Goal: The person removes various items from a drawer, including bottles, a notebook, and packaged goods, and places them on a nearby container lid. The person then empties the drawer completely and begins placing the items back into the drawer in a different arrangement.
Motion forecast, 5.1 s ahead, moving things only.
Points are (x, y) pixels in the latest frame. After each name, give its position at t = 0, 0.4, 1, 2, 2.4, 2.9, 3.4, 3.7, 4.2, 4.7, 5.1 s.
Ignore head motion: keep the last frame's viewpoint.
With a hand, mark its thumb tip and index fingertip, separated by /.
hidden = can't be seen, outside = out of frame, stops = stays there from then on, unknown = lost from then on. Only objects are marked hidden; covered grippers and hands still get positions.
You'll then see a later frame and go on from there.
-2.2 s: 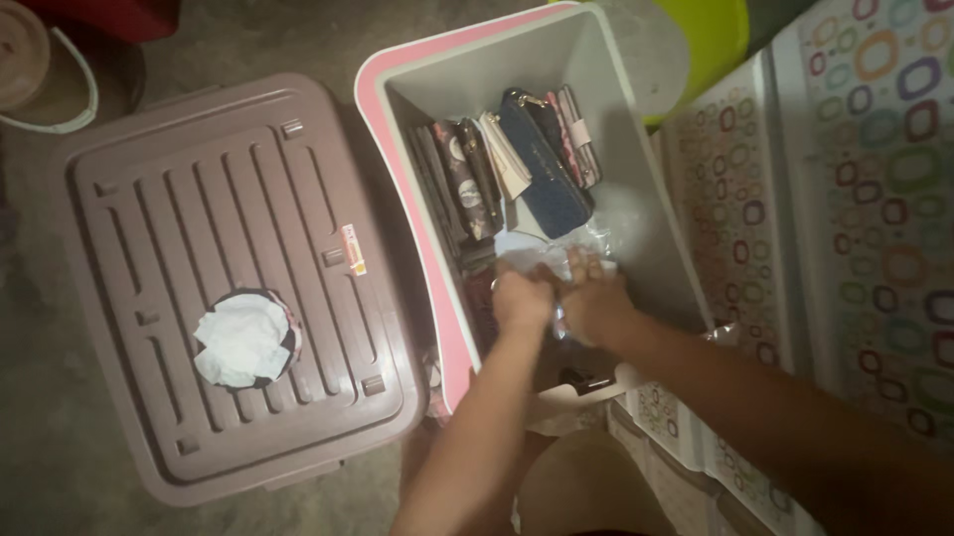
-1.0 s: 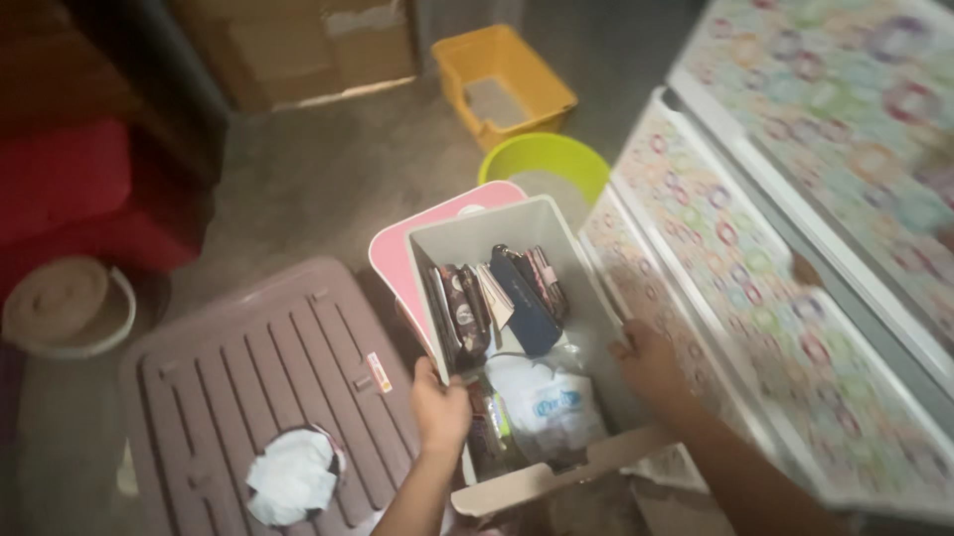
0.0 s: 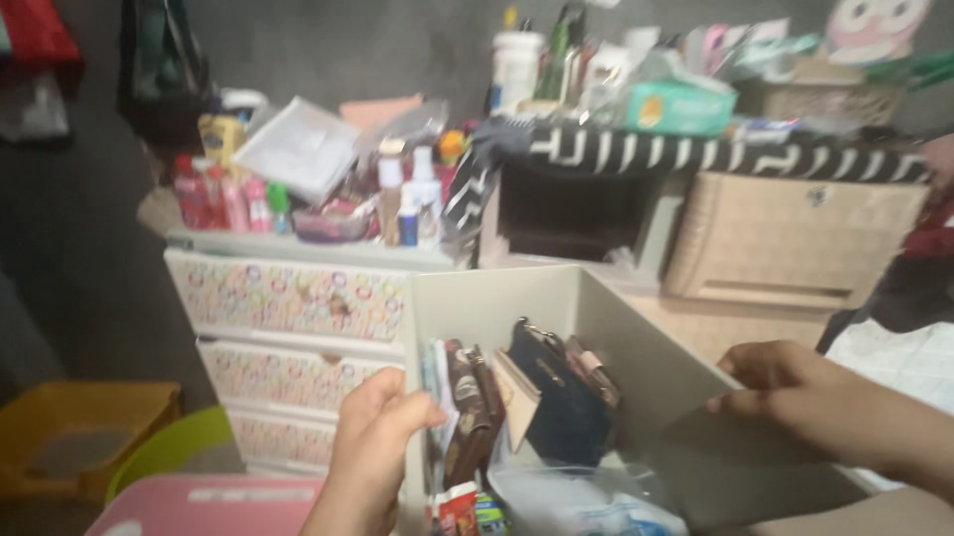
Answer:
beige drawer with stickers: (574, 424) (627, 365) (594, 268) (566, 247) (567, 248) (563, 234) (595, 217) (563, 221) (554, 207) stops
left hand: (429, 410)/(429, 402) (469, 256)/(473, 267) (469, 181)/(482, 186) (493, 160)/(474, 164) (500, 165)/(488, 165) (505, 144)/(499, 144) (506, 137)/(495, 147) (495, 139)/(490, 151) (484, 121)/(472, 122) (493, 125)/(479, 124) (503, 126)/(488, 125)
right hand: (726, 398)/(725, 382) (783, 292)/(790, 300) (711, 206)/(713, 219) (653, 172)/(656, 168) (627, 172)/(636, 158) (600, 148)/(614, 138) (619, 142)/(630, 135) (586, 141)/(600, 127) (579, 132)/(596, 114) (586, 132)/(596, 116) (601, 132)/(608, 114)

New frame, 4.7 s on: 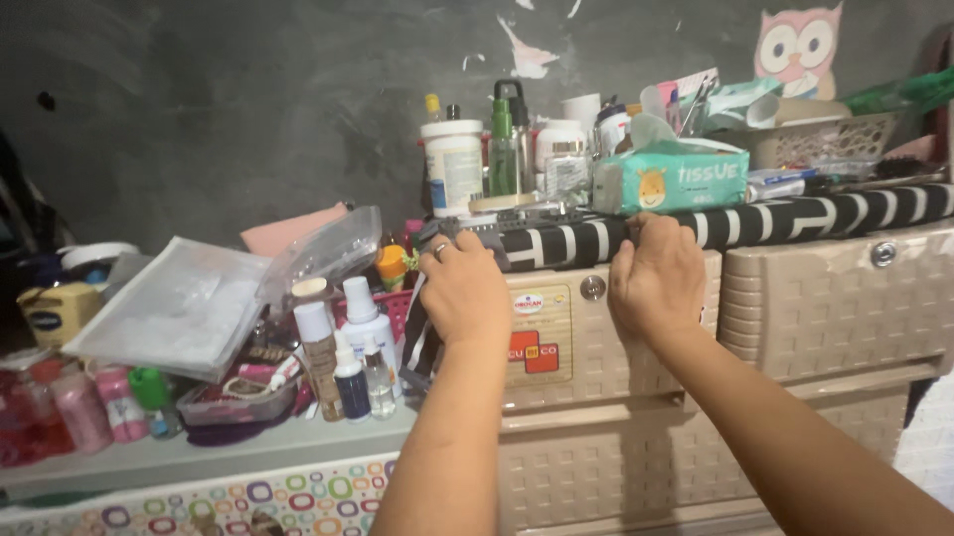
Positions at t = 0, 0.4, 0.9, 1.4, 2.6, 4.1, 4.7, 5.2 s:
beige drawer with stickers: (581, 335) (578, 328) (594, 322) (584, 312) stops
plain beige drawer: (842, 305) (842, 305) (842, 305) (842, 305) (885, 297) outside outside outside
left hand: (487, 251)/(465, 252) (501, 250)/(479, 252) (590, 279)/(561, 270) (752, 369)/(722, 366) (924, 432)/(882, 384) (862, 274)/(840, 257) (820, 267)/(802, 254) (911, 290)/(889, 298)
right hand: (626, 244)/(637, 222) (642, 239)/(650, 216) (656, 246)/(653, 222) (819, 291)/(839, 276) (852, 349)/(843, 373) outside outside outside

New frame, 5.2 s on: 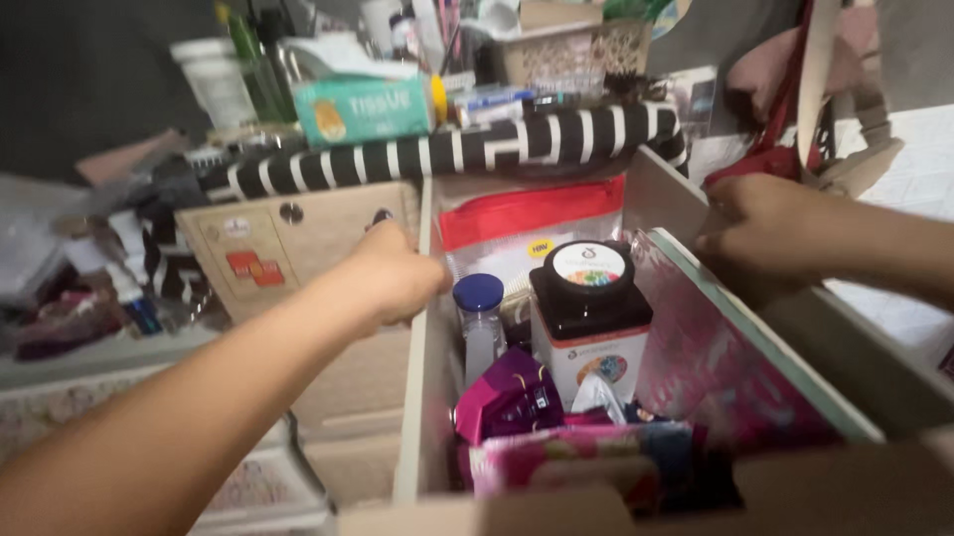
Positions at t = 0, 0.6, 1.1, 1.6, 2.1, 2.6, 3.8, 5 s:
plain beige drawer: (611, 357) (493, 500) outside outside outside outside outside outside
clear pouch with red zipper: (529, 231) (529, 231) (529, 231) (529, 231) (529, 231) (529, 231) outside outside
left hand: (441, 278)/(420, 286) (286, 476)/(249, 487) outside outside outside outside outside outside
right hand: (699, 244)/(713, 235) (587, 372)/(577, 338) (311, 488)/(306, 451) outside outside outside outside outside

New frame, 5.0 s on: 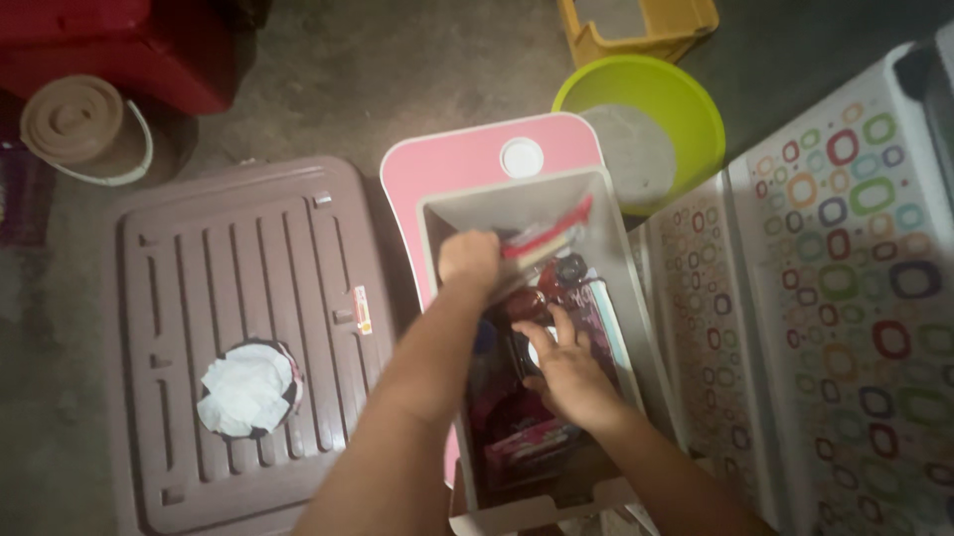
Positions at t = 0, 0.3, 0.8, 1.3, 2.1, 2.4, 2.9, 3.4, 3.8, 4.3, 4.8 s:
clear pouch with red zipper: (537, 250) (540, 233) (545, 198) (308, 173) (324, 371) (354, 362) stops
clear pouch with pink strip: hidden hidden (517, 280) (517, 280) (517, 280) (517, 280) (528, 248) (545, 238) (561, 229) (336, 281) (363, 347)
left hand: (498, 263)/(489, 262) (486, 239)/(485, 234) (454, 224)/(473, 212) (289, 252)/(276, 253) (329, 296)/(311, 277) (525, 286)/(535, 268) (494, 256)/(486, 247) (522, 256)/(501, 247) (519, 231)/(520, 231) (340, 314)/(333, 296) (360, 356)/(340, 354)
right hand: (531, 384)/(519, 326) (527, 381)/(516, 323) (524, 383)/(514, 325) (547, 380)/(544, 323) (548, 409)/(538, 340) (558, 412)/(552, 347) (551, 375)/(540, 306) (561, 365)/(546, 301) (566, 371)/(551, 307) (573, 391)/(569, 326) (586, 394)/(585, 325)

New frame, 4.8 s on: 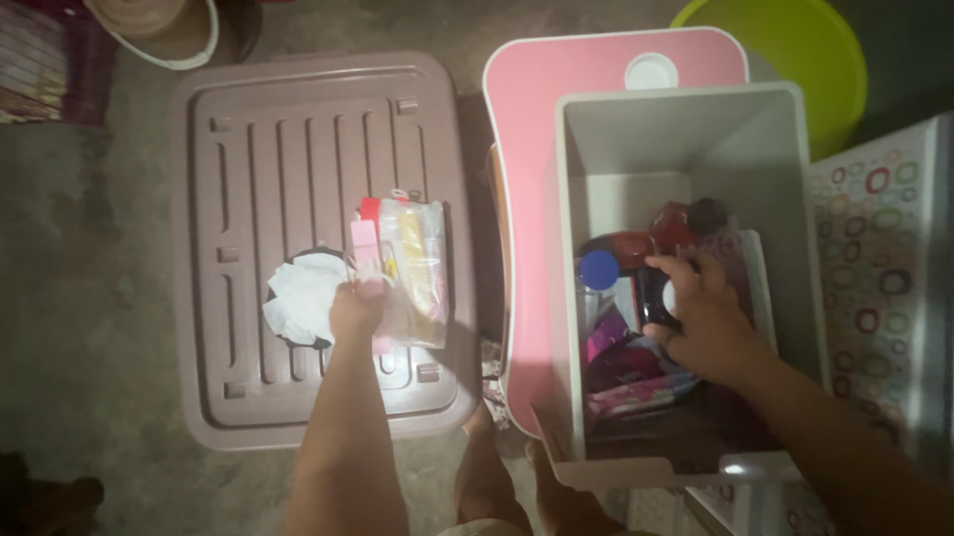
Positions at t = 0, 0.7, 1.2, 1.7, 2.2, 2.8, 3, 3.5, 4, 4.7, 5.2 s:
clear pouch with pink strip: (379, 280) (340, 225) stops
red perfume bottle with dark cap: (683, 225) (683, 225) (683, 225) (656, 240) (676, 233) (611, 253) (450, 249) (281, 199) (289, 161) (278, 168) (278, 168)
amber bottle with black cap: (622, 249) (622, 249) (622, 249) (622, 249) (622, 249) (622, 249) hidden hidden hidden (631, 200) (649, 175)
square black jar with white label: (663, 299) (706, 310) (713, 245) stops
left hand: (378, 291)/(354, 288) (668, 327)/(663, 285) (678, 390)/(665, 315) (676, 346)/(667, 291) (713, 368)/(673, 289) (641, 257)/(588, 193) (495, 254)/(437, 216) (312, 199)/(280, 187) (318, 173)/(249, 165) (608, 194)/(611, 153) (612, 244)/(620, 189)
right hand: (648, 334)/(654, 260) (656, 333)/(683, 250) (712, 258)/(689, 216) (663, 252)/(653, 234) (684, 238)/(690, 208) (590, 164)/(656, 155) (403, 187)/(463, 165) (354, 170)/(370, 149) (353, 148)/(367, 123) (638, 214)/(630, 178) (620, 246)/(612, 223)

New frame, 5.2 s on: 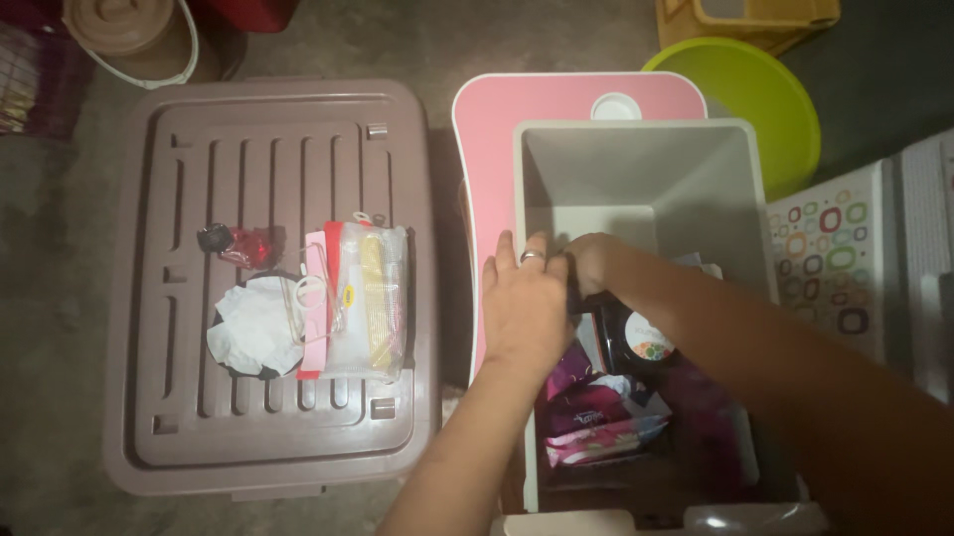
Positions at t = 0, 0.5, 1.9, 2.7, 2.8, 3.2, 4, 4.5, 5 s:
amber bottle with black cap: (593, 245) (612, 221) (262, 206) (257, 271) stops
clear bottle with blue cap: (547, 410) (547, 410) (547, 410) (547, 410) (547, 410) (546, 380) (544, 283) (18, 105) (133, 131)
square black jar with white label: (638, 337) (638, 337) (638, 337) (638, 337) (638, 337) (614, 360) (648, 325) (92, 21) (111, 95)
left hand: (556, 313)/(560, 261) (558, 289)/(567, 231) (277, 263)/(256, 235) (211, 219)/(183, 181) (255, 217)/(235, 180) (526, 349)/(543, 322) (534, 296)/(547, 234) (31, 100)/outside (138, 140)/(127, 102)
right hand: (574, 309)/(567, 286) (602, 247)/(613, 209) (279, 228)/(261, 196) (253, 174)/(225, 121) (298, 155)/(265, 96) (613, 332)/(590, 252) (648, 379)/(660, 269) (213, 152)/outside (155, 148)/(124, 53)

